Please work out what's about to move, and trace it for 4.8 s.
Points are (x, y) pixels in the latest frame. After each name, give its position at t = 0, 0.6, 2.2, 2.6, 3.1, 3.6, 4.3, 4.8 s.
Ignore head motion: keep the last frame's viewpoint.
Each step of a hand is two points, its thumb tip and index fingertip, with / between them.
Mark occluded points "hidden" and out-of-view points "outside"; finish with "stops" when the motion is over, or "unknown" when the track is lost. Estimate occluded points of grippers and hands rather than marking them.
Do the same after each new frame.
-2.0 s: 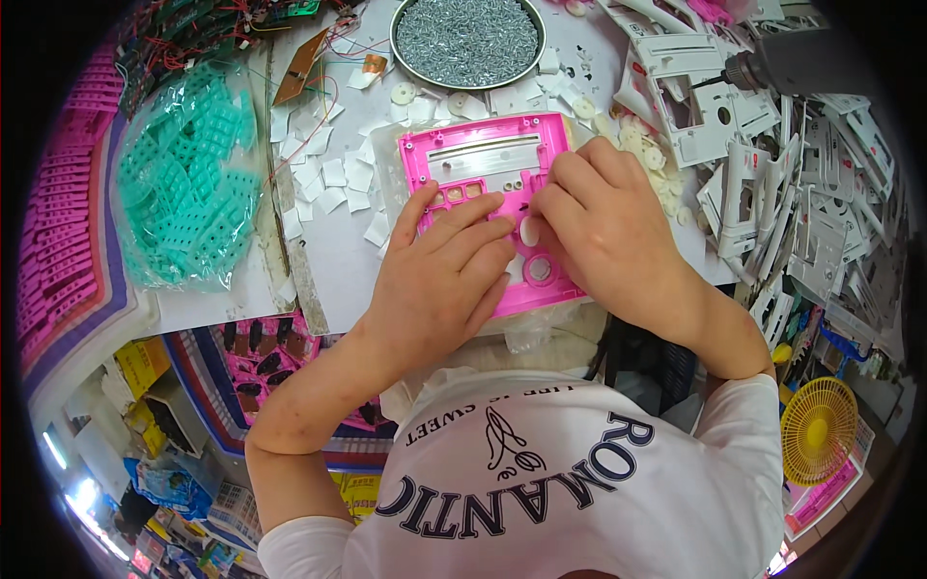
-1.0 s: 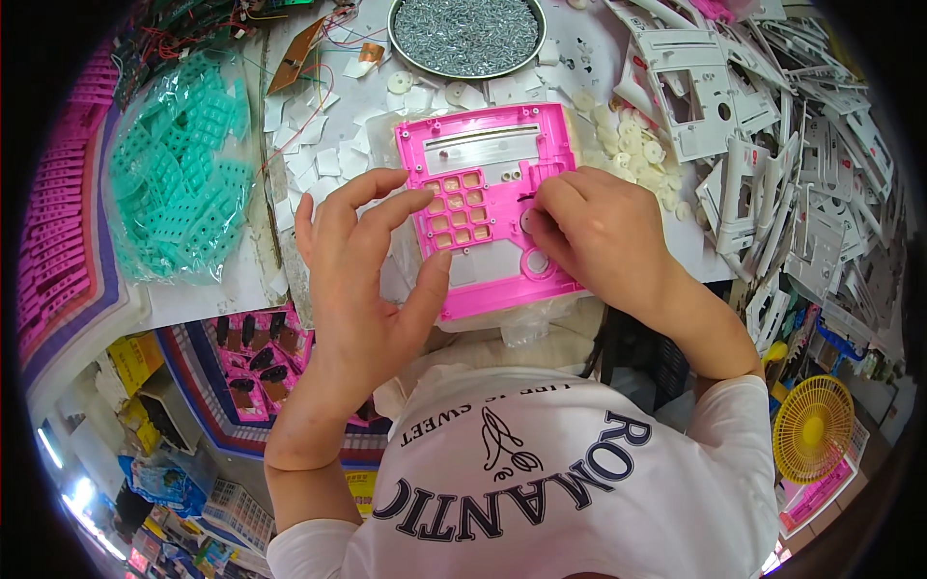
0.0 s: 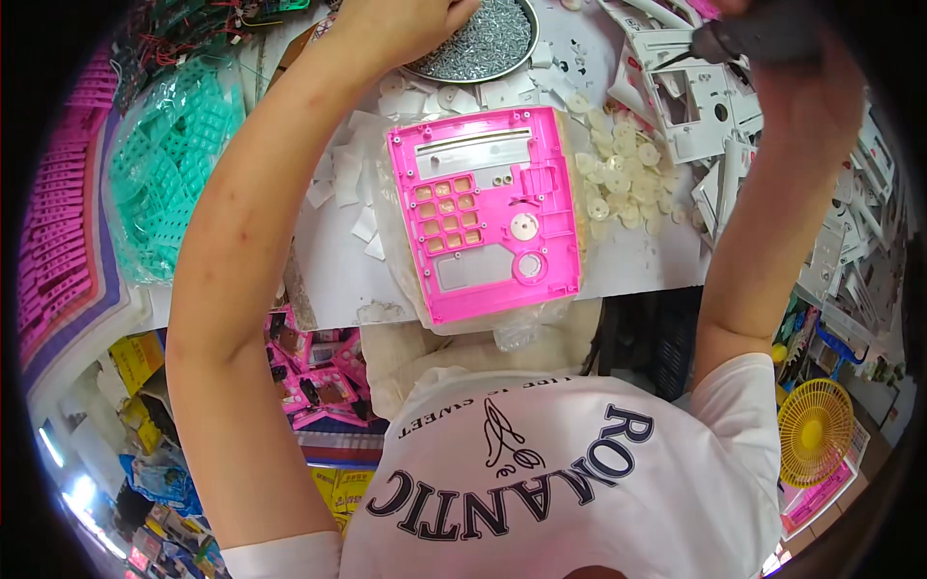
gray electric screwdriver: hidden (786, 298) (795, 128) hidden hidden hidden hidden hidden
teal rubber keypad: hidden hidden hidden (219, 197) (457, 278) (444, 229) (439, 216) (414, 251)
brown circuit board with wires: (294, 51) (294, 51) (294, 51) (294, 51) (294, 51) (294, 51) (294, 51) (250, 32)
left hand: (462, 12)/(434, 14) (523, 262)/(532, 256) (219, 126)/(202, 110) (247, 189)/(217, 189) (452, 366)/(450, 315) (375, 325)/(367, 288) (285, 171)/(273, 142) (224, 94)/(213, 71)

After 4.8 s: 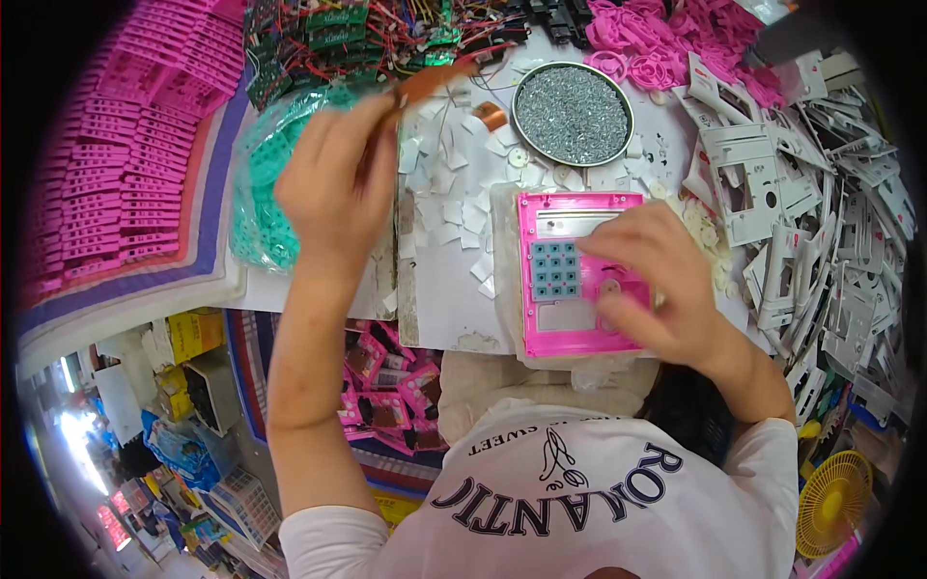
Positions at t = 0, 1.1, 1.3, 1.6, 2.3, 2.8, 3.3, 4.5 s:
brown circuit board with wires: (423, 84) (432, 287) (390, 294) (399, 335) (345, 318) (396, 329) (402, 313) (574, 267)
left hand: (394, 129)/(391, 107) (435, 334)/(450, 291) (391, 330)/(410, 276) (413, 335)/(392, 273) (336, 345)/(360, 324) (397, 348)/(432, 309) (402, 337)/(435, 303) (545, 379)/(562, 328)
right hand: (589, 304)/(579, 240) (502, 262)/(512, 260) (535, 276)/(537, 262) (494, 299)/(471, 293) (472, 344)/(459, 330) (452, 336)/(448, 320) (641, 399)/(633, 373) (571, 269)/(559, 230)

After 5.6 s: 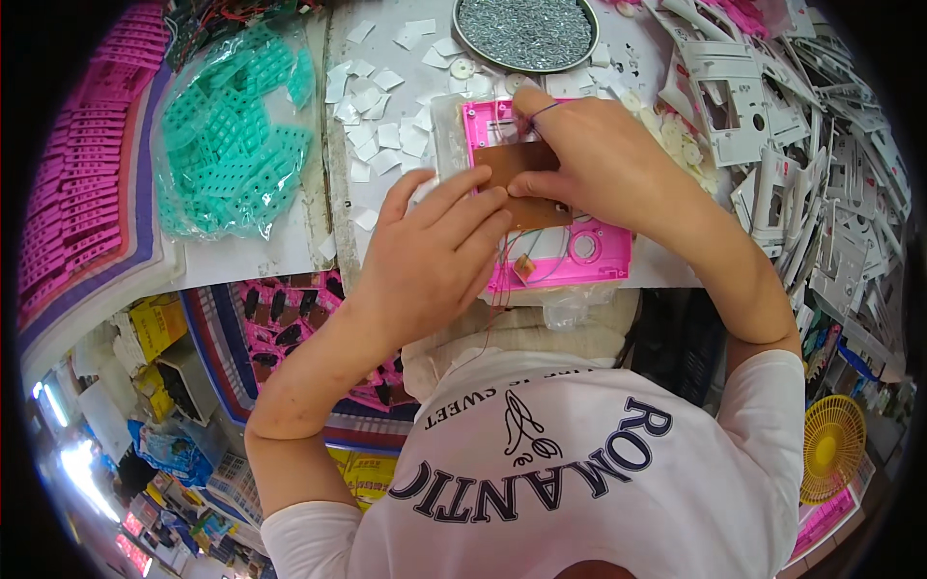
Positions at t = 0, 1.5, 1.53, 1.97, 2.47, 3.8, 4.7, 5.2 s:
gray electric screwdriver: (785, 17) (785, 17) (785, 17) (785, 17) (785, 17) hidden (834, 247) (830, 223)
brown circuit board with wires: (521, 185) (516, 185) (516, 184) (515, 183) (515, 186) (518, 198) (529, 174) (541, 155)
left hand: (484, 245)/(504, 216) (475, 233)/(508, 202) (474, 231)/(507, 201) (476, 228)/(507, 200) (479, 235)/(510, 202) (509, 17)/(497, 13) (562, 232)/(568, 218) (566, 244)/(564, 228)
right hand: (529, 173)/(525, 113) (694, 330)/(697, 308) (675, 326)/(677, 302) (547, 278)/(544, 263) (557, 249)/(551, 191) unknown

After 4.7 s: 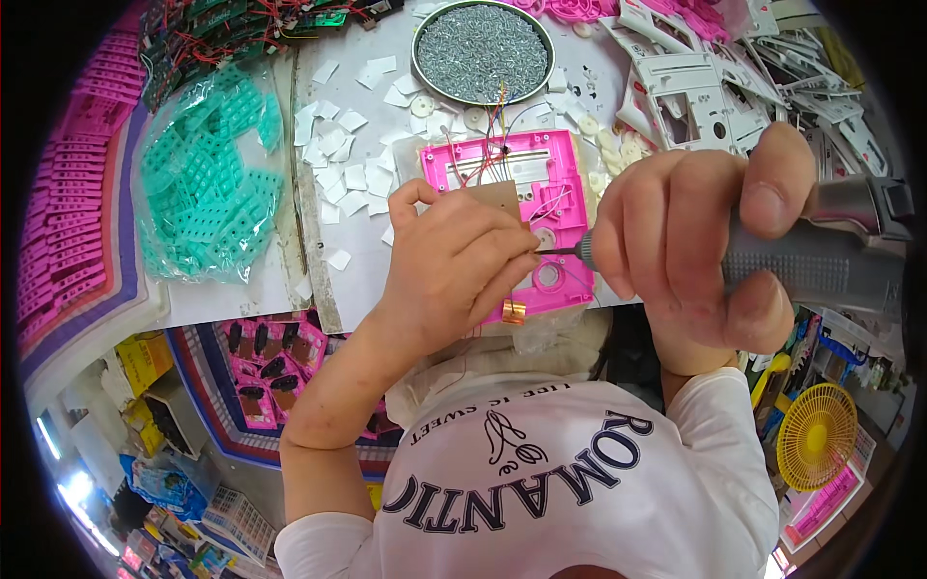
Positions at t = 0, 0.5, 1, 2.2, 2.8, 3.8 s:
gray electric screwdriver: (789, 261) (782, 242) (768, 155) (739, 221) (745, 195) (671, 255)
brown circuit board with wires: (490, 207) (496, 193) (481, 211) (474, 218) (477, 228) (477, 228)
left hand: (524, 261)/(527, 249) (528, 273)/(524, 259) (479, 33)/(459, 37) (490, 253)/(489, 245) (467, 94)/(454, 83) (486, 54)/(467, 53)
right hand: (778, 322)/(774, 166) (716, 277)/(706, 154) (664, 167)/(639, 69) (600, 263)/(595, 145) (613, 238)/(606, 145) (515, 317)/(516, 259)

